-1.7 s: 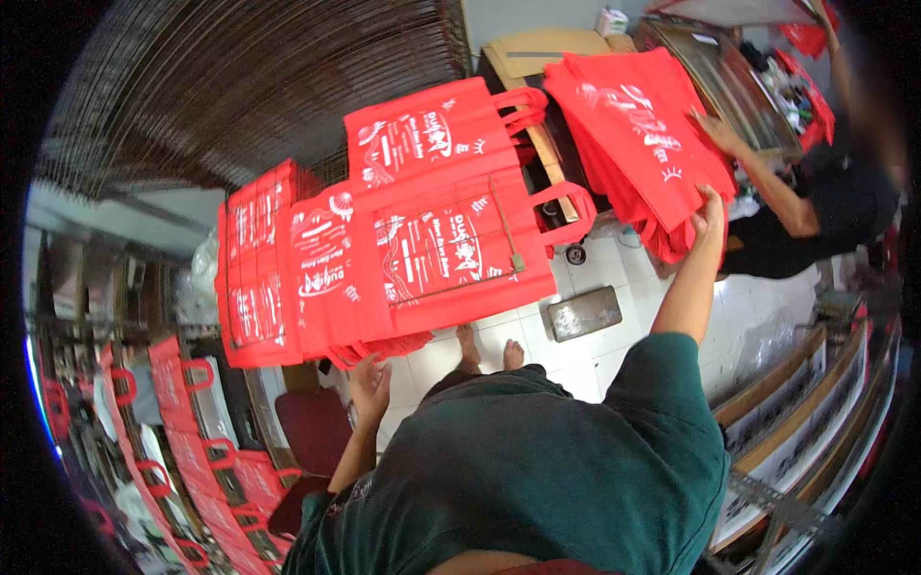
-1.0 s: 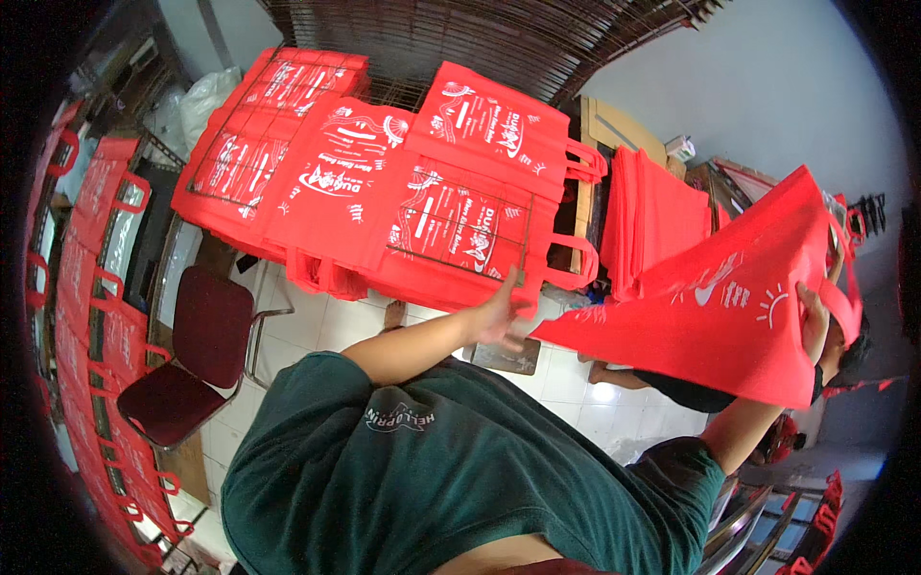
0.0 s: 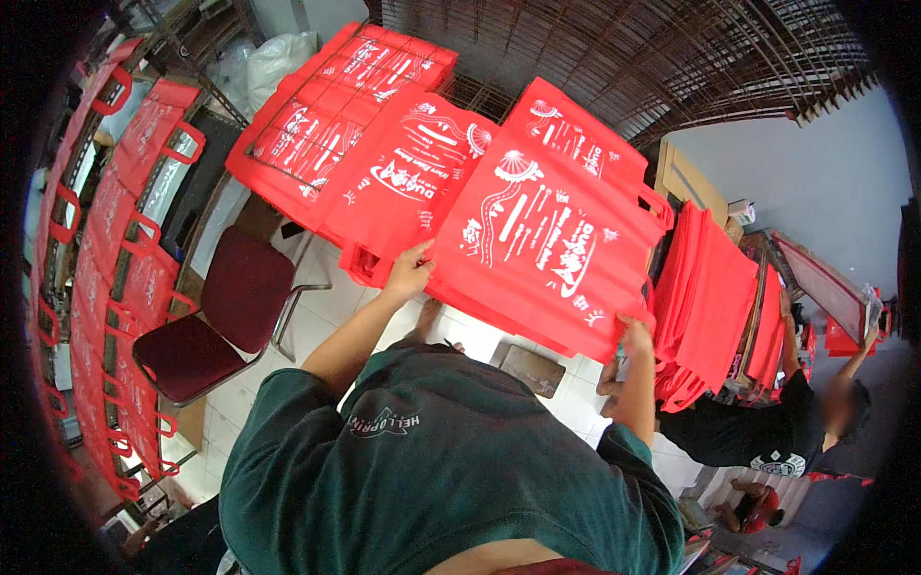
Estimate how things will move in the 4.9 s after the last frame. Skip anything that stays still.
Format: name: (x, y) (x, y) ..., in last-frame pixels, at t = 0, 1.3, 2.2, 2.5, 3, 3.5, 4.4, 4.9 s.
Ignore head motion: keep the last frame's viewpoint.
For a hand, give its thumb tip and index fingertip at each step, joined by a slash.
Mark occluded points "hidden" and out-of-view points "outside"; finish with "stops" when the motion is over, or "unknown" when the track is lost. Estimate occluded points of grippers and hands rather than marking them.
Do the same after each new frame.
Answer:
red printed tote bag: (544, 244) (523, 253) (528, 248) (529, 253) (532, 260) stops
left hand: (433, 263)/(434, 241) (415, 276)/(414, 259) (414, 270)/(413, 252) (414, 269)/(409, 246) (430, 256)/(424, 228) (348, 315)/(328, 299) (359, 336)/(348, 327) (325, 332)/(316, 324)
right hand: (622, 312)/(624, 306) (621, 312)/(632, 313) (619, 322)/(642, 326) (616, 325)/(638, 333) (584, 384)/(603, 389) (605, 376)/(611, 378) (666, 392)/(669, 395) (710, 392)/(693, 366)

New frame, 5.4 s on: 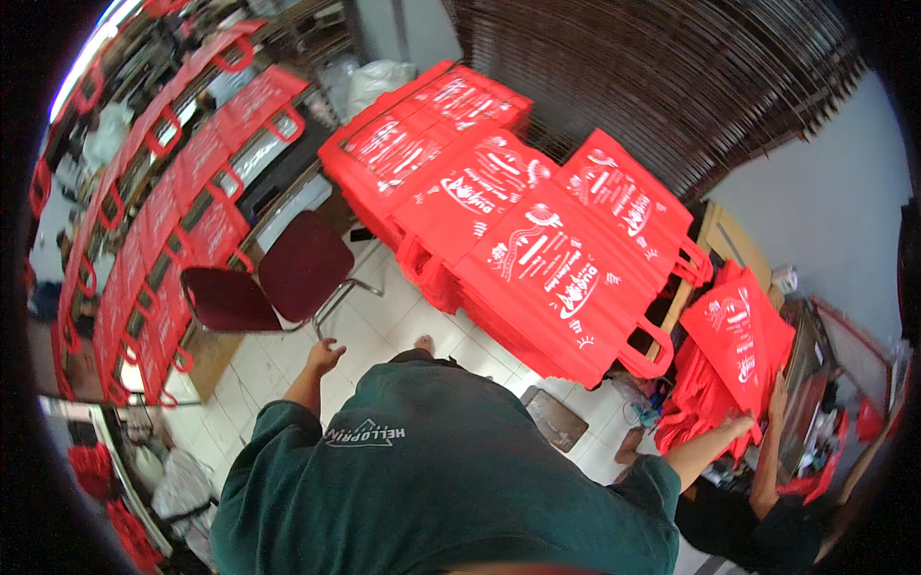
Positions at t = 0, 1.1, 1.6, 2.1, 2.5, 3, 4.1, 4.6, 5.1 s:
red printed tote bag: (737, 338) (637, 136) (518, 61) (419, 103) (371, 81) (426, 44) (467, 117) stops
left hand: (345, 349)/(333, 341) (393, 98)/(427, 98) outside outside outside outside (387, 102)/(389, 100) stops
right hand: (752, 409)/(746, 409) outside outside (467, 187)/(402, 200) (460, 93)/(442, 107) (485, 42)/(489, 40) (469, 162)/(478, 160) (471, 166)/(478, 168) (473, 167)/(480, 168)

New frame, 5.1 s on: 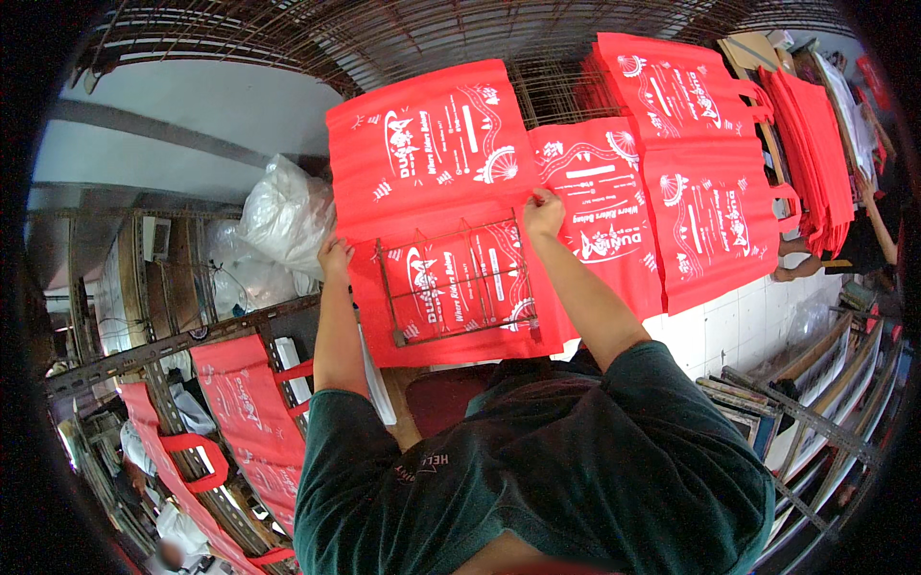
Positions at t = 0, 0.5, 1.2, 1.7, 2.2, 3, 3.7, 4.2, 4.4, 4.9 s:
left hand: (344, 239)/(336, 231) (313, 232)/(293, 224) (388, 335)/(363, 326) (351, 250)/(331, 246) (341, 206)/(336, 211) (343, 200)/(341, 202) (404, 193)/(387, 183) (549, 220)/(526, 188) (549, 224)/(523, 191) (520, 195)/(511, 177)
right hand: (533, 198)/(537, 191) (571, 178)/(581, 167) (735, 190)/(734, 176) (557, 128)/(557, 124) (534, 108)/(531, 106) (528, 102)/(528, 98) (524, 96)/(530, 95) (648, 175)/(649, 172) (681, 198)/(681, 196) (739, 249)/(738, 248)

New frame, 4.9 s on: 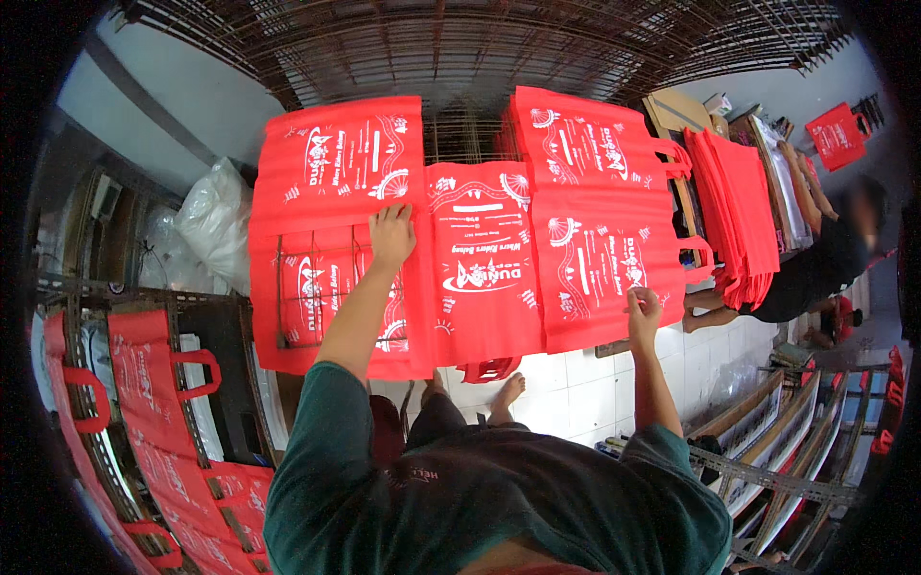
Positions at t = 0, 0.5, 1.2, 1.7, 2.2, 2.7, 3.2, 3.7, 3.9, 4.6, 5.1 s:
red printed tote bag: hidden hidden hidden (825, 235) (825, 235) (785, 241) (858, 311) (814, 330) (785, 302) (542, 382) (251, 279)
left hand: (412, 223)/(408, 206) (410, 219)/(416, 211) (420, 255)/(413, 235) (440, 402)/(436, 394) (391, 454)/(386, 454) (375, 482)/(370, 480) (739, 285)/(748, 226) (835, 257)/(818, 240) (835, 178)/(821, 177) (108, 107)/(192, 38) (119, 265)/(123, 249)
right hand: (631, 291)/(631, 290) (654, 327)/(655, 328) (666, 325)/(667, 324) (706, 327)/(702, 325) (769, 293)/(749, 284) (762, 260)/(757, 255) (884, 287)/(880, 265) (862, 242)/(872, 215) (839, 235)/(851, 203) (666, 358)/(611, 363) (459, 260)/(438, 223)

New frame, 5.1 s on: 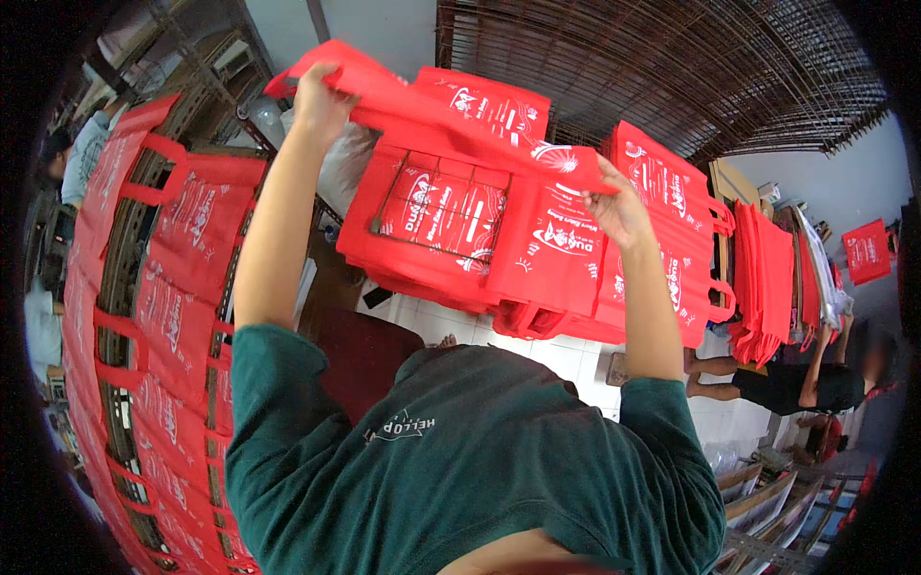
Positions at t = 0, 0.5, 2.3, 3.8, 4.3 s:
red printed tote bag: (453, 126) (444, 203) (446, 215) (439, 212) (439, 212)
rusty wire rack shelf: hidden hidden hidden (550, 204) (573, 211)
left hand: (333, 62)/(340, 56) (351, 247)/(348, 243) (334, 244)/(306, 243) (523, 266)/(529, 265) (536, 287)/(532, 284)
right hand: (597, 175)/(587, 153) (510, 274)/(523, 247) (510, 297)/(518, 287) (655, 374)/(654, 370) (667, 395)/(664, 393)

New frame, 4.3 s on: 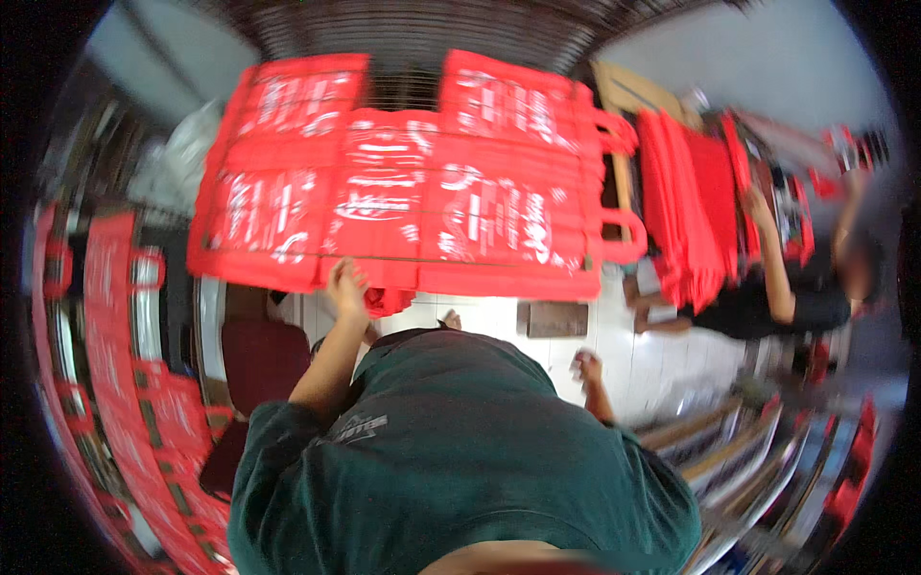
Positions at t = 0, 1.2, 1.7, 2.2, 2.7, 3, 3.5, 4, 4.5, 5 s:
rusty wire rack shelf: (396, 165) (379, 154) stops
red printed tote bag: (738, 180) (722, 220) (610, 177) (394, 168) (392, 179) (391, 179) (392, 181) (392, 180) (382, 184) (382, 184)
left hand: (348, 262)/(349, 259) (588, 223)/(578, 217) (608, 90)/(615, 70) (310, 204)/(307, 186) (313, 236)/(309, 220) (317, 235)/(313, 220) (317, 236)/(311, 222) (316, 235)/(311, 221) (285, 269)/(276, 252) (312, 255)/(303, 247)
right hand: (579, 354)/(577, 351) (754, 214)/(761, 219) (544, 229)/(525, 208) (472, 252)/(481, 228) (468, 255)/(476, 236) (473, 254)/(476, 241) (473, 261)/(475, 241) (468, 261)/(472, 243) (502, 313)/(508, 304) (469, 270)/(480, 263)

